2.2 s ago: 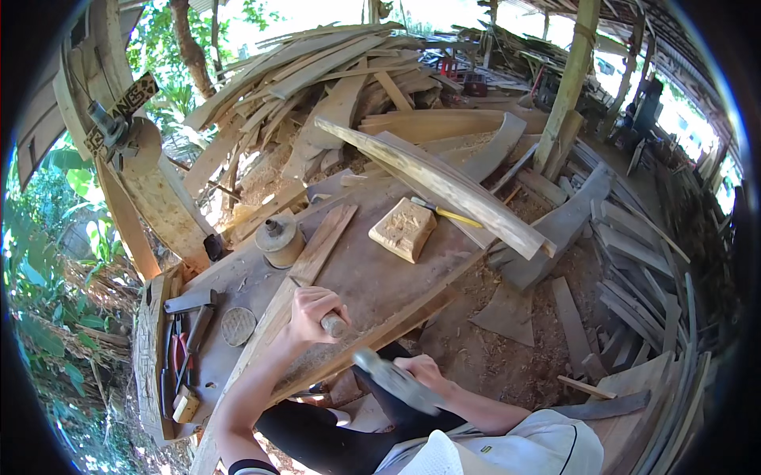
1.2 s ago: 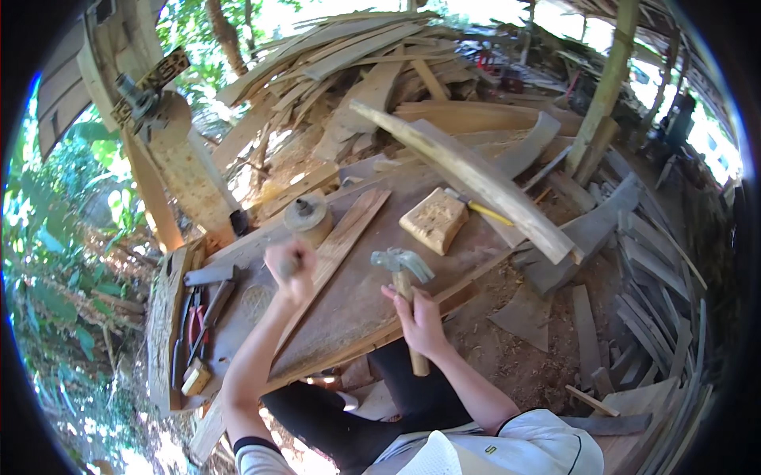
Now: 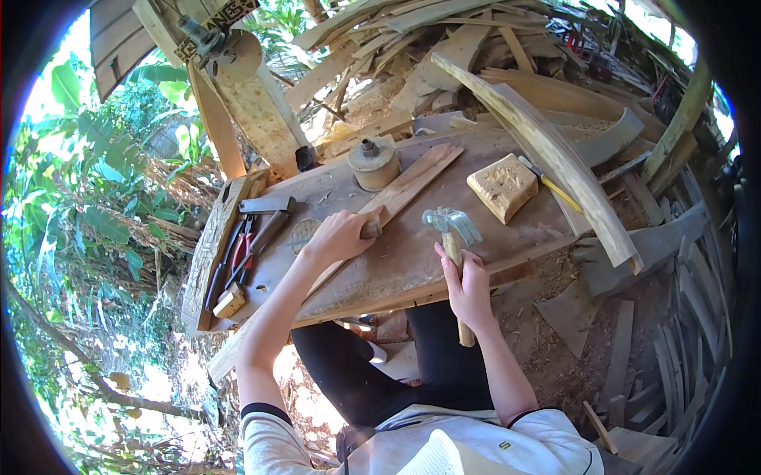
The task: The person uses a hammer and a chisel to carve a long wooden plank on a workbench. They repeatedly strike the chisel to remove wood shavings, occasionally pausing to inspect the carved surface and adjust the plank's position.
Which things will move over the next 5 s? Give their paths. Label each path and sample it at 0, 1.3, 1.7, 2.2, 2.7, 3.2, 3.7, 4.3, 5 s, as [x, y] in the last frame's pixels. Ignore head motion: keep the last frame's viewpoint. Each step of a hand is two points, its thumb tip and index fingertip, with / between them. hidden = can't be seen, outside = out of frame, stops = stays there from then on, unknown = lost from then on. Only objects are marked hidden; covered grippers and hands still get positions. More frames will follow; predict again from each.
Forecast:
claw hammer with wooden handle: [453, 253] [456, 256] [467, 244] [520, 169] [495, 180] stops
wooden-handled chisel: [351, 233] [293, 246] [291, 221] stops
long carved wooden plank: [341, 252] [341, 252] [341, 252] [341, 252] [341, 252] [341, 252] [337, 252] [336, 253] [305, 292]
round sanding disc: [304, 235] [304, 235] [298, 228] [319, 257] [346, 294] [363, 228] [370, 234] [371, 232] [335, 267]
left hand: [369, 240]/[380, 209] [322, 236]/[311, 231] [299, 241]/[296, 240] [297, 307]/[295, 304] [337, 289]/[337, 286] [296, 317]/[271, 289] [247, 353]/[224, 346] [241, 365]/[213, 359] [200, 460]/[178, 426]
right hand: [444, 261]/[442, 250] [448, 262]/[444, 249] [459, 244]/[453, 247] [517, 176]/[525, 164] [426, 258]/[420, 204] [386, 240]/[364, 222] [370, 249]/[357, 234] [367, 247]/[360, 235] [341, 279]/[329, 262]

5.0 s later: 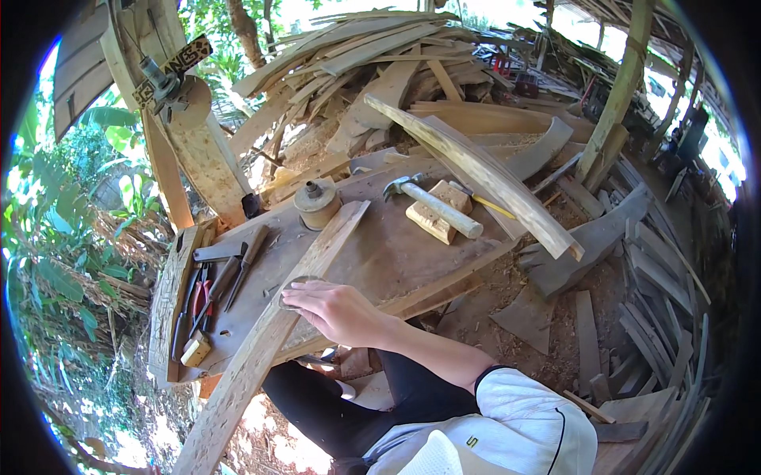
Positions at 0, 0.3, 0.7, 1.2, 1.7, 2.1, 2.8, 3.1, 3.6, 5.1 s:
long carved wooden plank: [271, 327] [275, 327] [271, 346] [269, 366] [274, 336] [278, 329] [277, 333] [270, 333] [276, 331] [289, 355]
round sanding disc: [300, 292] [285, 324] [257, 370] [275, 316] [294, 265] [289, 273] [280, 288] [302, 252] [314, 257] [356, 241]
left hand: outside outside outside outside outside outside/[136, 466] outside/[145, 469] outside/[151, 474] outside outside
right hand: [301, 312]/[288, 298] [289, 349]/[269, 337] [272, 383]/[250, 371] [307, 304]/[287, 294] [284, 295]/[274, 284] [282, 318]/[268, 310] [284, 299]/[278, 289] [300, 272]/[292, 260] [316, 277]/[305, 266] [357, 251]/[352, 242]

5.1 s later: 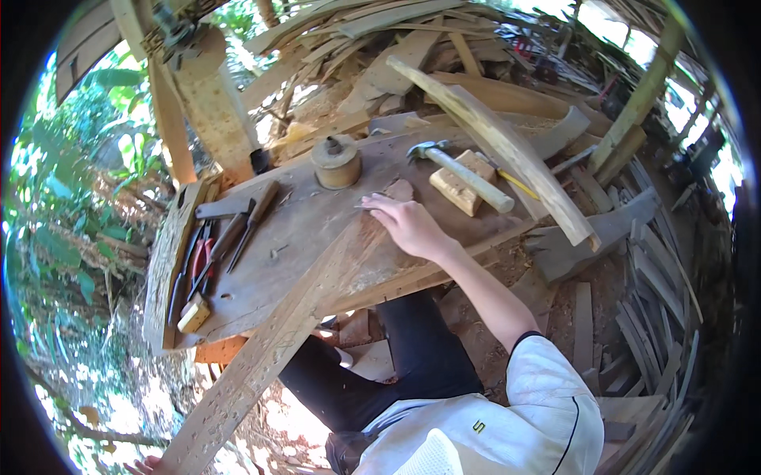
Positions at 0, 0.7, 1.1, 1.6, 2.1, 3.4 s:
long carved wooden plank: [291, 323] [294, 300] [290, 301] [287, 323] [286, 315] [290, 299]
round sanding disc: [373, 203] hidden hidden [332, 252] [369, 210] hidden
left hand: outside/[138, 474] outside/[134, 442] outside/[138, 445] outside outside/[180, 454] [185, 455]/[184, 420]
right hand: [374, 214]/[368, 204] [342, 232]/[333, 219] [339, 245]/[327, 232] [337, 273]/[325, 255] [361, 234]/[353, 221] [365, 220]/[358, 212]

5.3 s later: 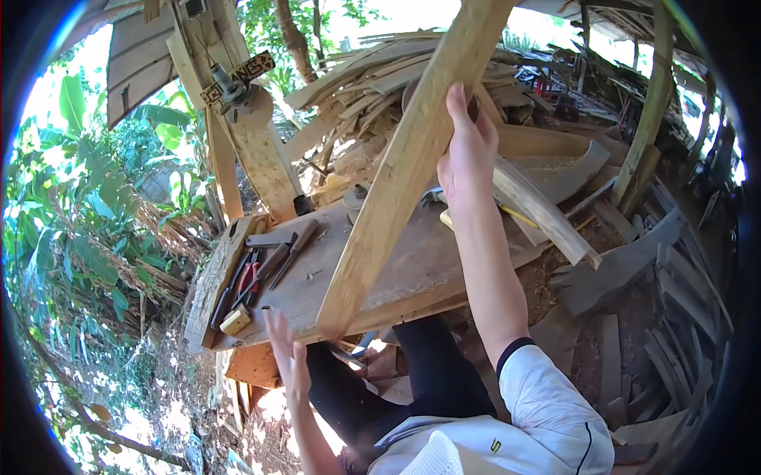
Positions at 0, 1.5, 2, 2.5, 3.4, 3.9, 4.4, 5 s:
long carved wooden plank: [410, 160] [354, 299] [344, 306] [335, 309] [342, 315] [344, 309] [346, 308] [347, 282]
round sanding disc: hidden hidden [401, 206] hidden hidden hidden [380, 255] [402, 238]
left hand: [301, 342]/[267, 310] [284, 425]/[275, 421] [249, 437]/[242, 434] [234, 437]/[229, 438] [243, 436]/[244, 441] [276, 442]/[254, 418] [282, 443]/[260, 419] [284, 417]/[247, 394]
right hand: [456, 87]/[444, 87] [379, 254]/[367, 247] [391, 227]/[382, 222] [389, 215]/[381, 214] [378, 266]/[370, 262] [359, 305]/[344, 294] [373, 282]/[362, 273] [404, 253]/[410, 226]

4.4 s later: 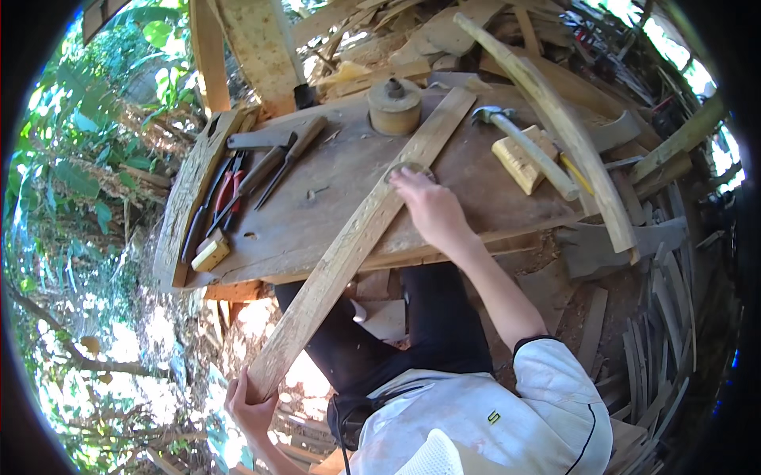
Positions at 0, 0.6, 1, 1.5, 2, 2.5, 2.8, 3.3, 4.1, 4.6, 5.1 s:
claw hammer with wooden handle: [526, 146] [526, 146] [526, 146] [526, 146] [526, 146] [526, 146] [525, 145] [521, 138] [507, 143] [562, 125] [541, 215]
wooden-handled chisel: [290, 159] [290, 159] [290, 159] [290, 159] [295, 146] [322, 220] [304, 246] [306, 233] [307, 233] [311, 228] [333, 210]
long carved wooden plank: [354, 240] [356, 208] [352, 211] [353, 191] stops
round sanding disc: [408, 177] [444, 162] stops
left hand: [270, 395]/[244, 370] [271, 363]/[228, 339] [243, 326]/[213, 305] [293, 173]/[276, 158] [315, 147]/[308, 130] [371, 210]/[369, 177] [350, 238]/[348, 203] [331, 236]/[337, 204] [332, 233]/[338, 203] [329, 232]/[332, 203] [373, 212]/[383, 183]
right hand: [393, 210]/[380, 197] [440, 181]/[456, 148] [464, 189]/[475, 165] [462, 189]/[471, 170] [459, 191]/[468, 173] [512, 211]/[527, 196] [539, 181]/[557, 164] [539, 161]/[543, 150] [484, 236]/[489, 224] [523, 243]/[517, 199] [505, 267]/[501, 254]

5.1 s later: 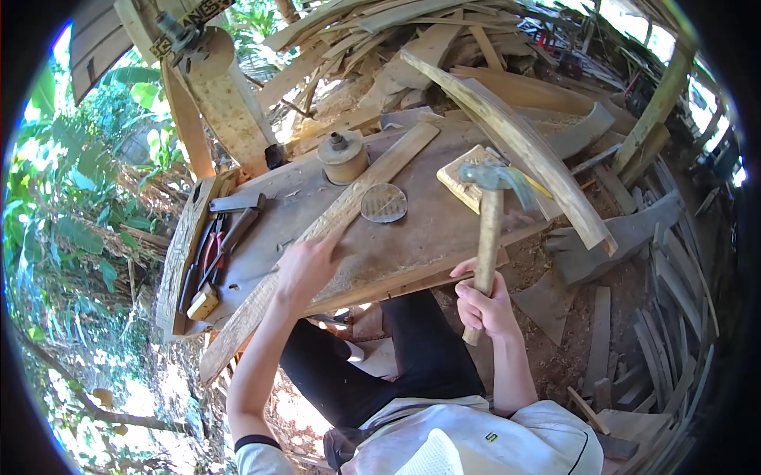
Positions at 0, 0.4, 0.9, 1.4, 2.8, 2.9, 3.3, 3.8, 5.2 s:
claw hammer with wooden handle: [489, 232] [504, 245] [508, 246] [532, 253] [533, 279] [530, 278] [530, 330] [512, 326] [477, 298]
wooden-handled chisel: [297, 259] [298, 232] [354, 253] [405, 219] [415, 214] [413, 215] [409, 211] [406, 212] [400, 215]
round sanding disc: [383, 203] [351, 197] [276, 220] stops
left hand: [337, 256]/[341, 228] [332, 222]/[337, 212] [400, 272]/[382, 264] [449, 263]/[440, 228] [456, 240]/[438, 230] [453, 240]/[435, 231] [442, 232]/[430, 226] [438, 232]/[427, 227] [434, 244]/[426, 237]
right hand: [458, 288]/[453, 276] [476, 299]/[467, 281] [483, 295]/[470, 270] [500, 301]/[492, 273] [520, 303]/[504, 285] [524, 306]/[504, 288] [509, 350]/[499, 316] [501, 350]/[484, 317] [476, 325]/[463, 320]

